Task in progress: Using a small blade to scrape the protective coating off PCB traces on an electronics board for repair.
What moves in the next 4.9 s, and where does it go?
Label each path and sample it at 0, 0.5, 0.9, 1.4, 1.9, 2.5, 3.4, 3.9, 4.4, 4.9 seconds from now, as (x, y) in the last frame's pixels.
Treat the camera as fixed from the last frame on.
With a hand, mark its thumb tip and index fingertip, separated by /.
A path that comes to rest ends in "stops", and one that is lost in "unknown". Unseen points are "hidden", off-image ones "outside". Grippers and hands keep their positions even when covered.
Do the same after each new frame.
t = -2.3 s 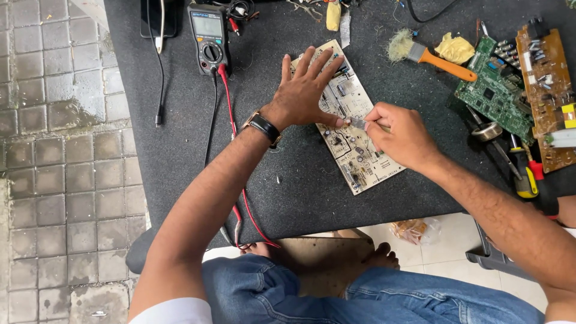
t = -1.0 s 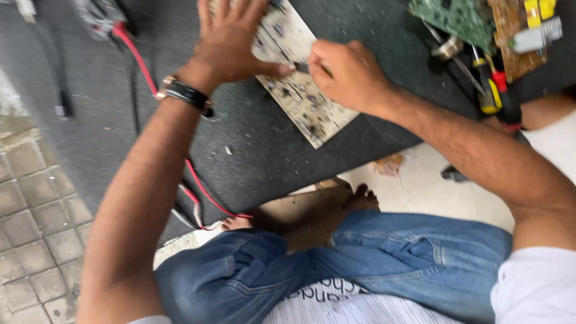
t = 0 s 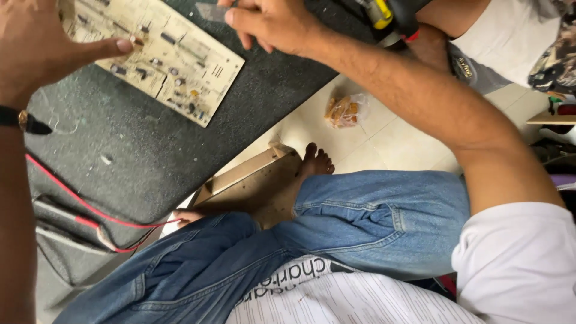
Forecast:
long circuit board, cream top and green underside: (135, 37) (135, 36) (136, 31) (127, 40) (109, 46) (122, 38) (103, 27) outside outside (26, 49)
small metal blade with taped grip: (216, 13) (210, 7) (197, 6) (203, 14) (202, 14) (221, 7) (211, 4) (205, 3) (209, 3) (209, 9)
right hand: (226, 17)/(238, 35) (221, 10)/(218, 14) (202, 9)/(209, 17) (213, 19)/(215, 25) (215, 16)/(219, 27) (232, 20)/(232, 21) (224, 11)/(224, 19) (219, 7)/(222, 17) (223, 10)/(224, 19) (222, 15)/(223, 23)

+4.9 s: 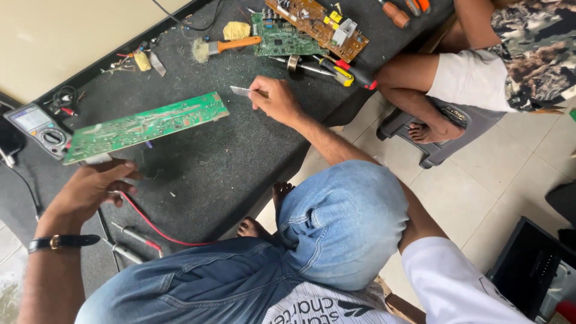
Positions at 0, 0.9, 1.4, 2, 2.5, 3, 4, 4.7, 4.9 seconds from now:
long circuit board, cream top and green underside: (148, 128) (167, 148) (189, 145) (179, 150) (176, 142) (175, 146) (173, 151) (174, 141) (167, 144)
small metal blade with taped grip: (243, 92) (224, 66) (230, 84) (210, 128) (208, 130) (215, 117) (190, 143) (186, 98) (156, 95)
left hand: (131, 165)/(133, 168) (160, 169)/(146, 169) (196, 168)/(158, 135) (185, 155)/(166, 151) (168, 137)/(162, 144) (162, 140)/(160, 146) (162, 143)/(160, 154) (148, 141)/(139, 146) (117, 140)/(107, 145)
right hand: (251, 94)/(251, 98) (232, 69)/(215, 53) (235, 101)/(225, 91) (222, 127)/(219, 125) (213, 131)/(208, 129) (223, 123)/(222, 119) (207, 143)/(209, 143) (183, 109)/(179, 98) (162, 121)/(148, 101)

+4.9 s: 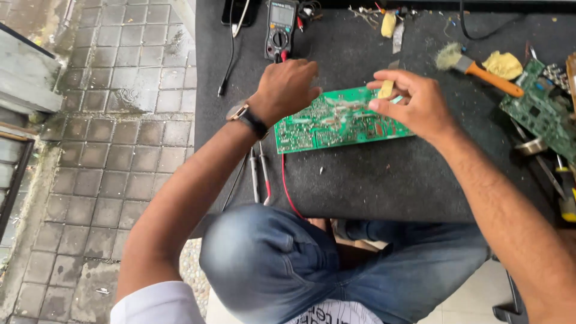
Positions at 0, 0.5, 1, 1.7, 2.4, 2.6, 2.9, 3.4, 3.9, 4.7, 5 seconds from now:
long circuit board, cream top and green underside: (347, 118) (347, 118) (347, 118) (347, 118) (347, 118) (347, 118) (347, 118) (347, 118) (347, 118) (350, 120) (361, 92)
small metal blade with taped grip: (389, 83) (395, 80) (389, 82) (391, 80) (390, 82) (391, 81) (391, 82) (392, 80) (392, 70) (414, 44) (454, 32)
left hand: (316, 86)/(305, 83) outside outside outside outside outside outside outside outside (362, 104)/(330, 93) (362, 70)/(330, 91)
right hand: (371, 108)/(374, 80) (382, 99)/(379, 80) (378, 101)/(375, 82) (379, 99)/(377, 80) (380, 100)/(377, 81) (380, 100)/(377, 80) (380, 100)/(378, 81) (381, 99)/(379, 80) (383, 84)/(381, 68) (412, 50)/(400, 39) (460, 30)/(440, 21)

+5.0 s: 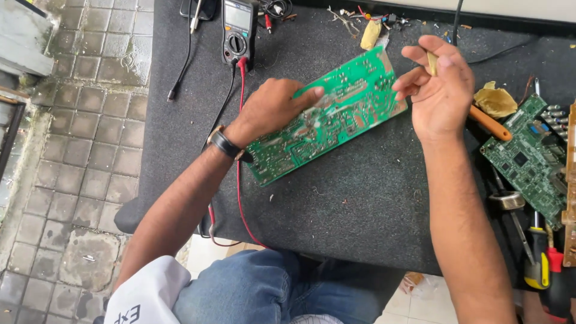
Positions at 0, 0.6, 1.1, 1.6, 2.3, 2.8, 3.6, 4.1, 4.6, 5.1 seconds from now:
long circuit board, cream top and green underside: (322, 115) (329, 94) (334, 99) (331, 103) (335, 106) (338, 104) (337, 105) stops
small metal blade with taped grip: (431, 61) (404, 55) (361, 91) (371, 80) (359, 81) stops
left hand: (323, 92)/(287, 110) (320, 62)/(295, 81) (318, 70)/(303, 81) (320, 73)/(302, 84) stops
right hand: (437, 61)/(419, 44) (394, 81)/(391, 55) (367, 84)/(369, 80) (377, 81)/(379, 74) (365, 87)/(360, 78) stops

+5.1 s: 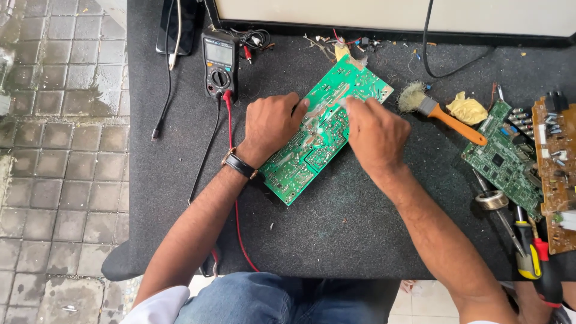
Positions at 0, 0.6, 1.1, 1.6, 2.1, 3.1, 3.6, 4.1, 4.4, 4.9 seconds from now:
small metal blade with taped grip: (344, 103) (350, 97) (349, 96) (348, 97) (350, 95) (352, 94) (352, 95) (345, 101) (343, 108) (342, 105)

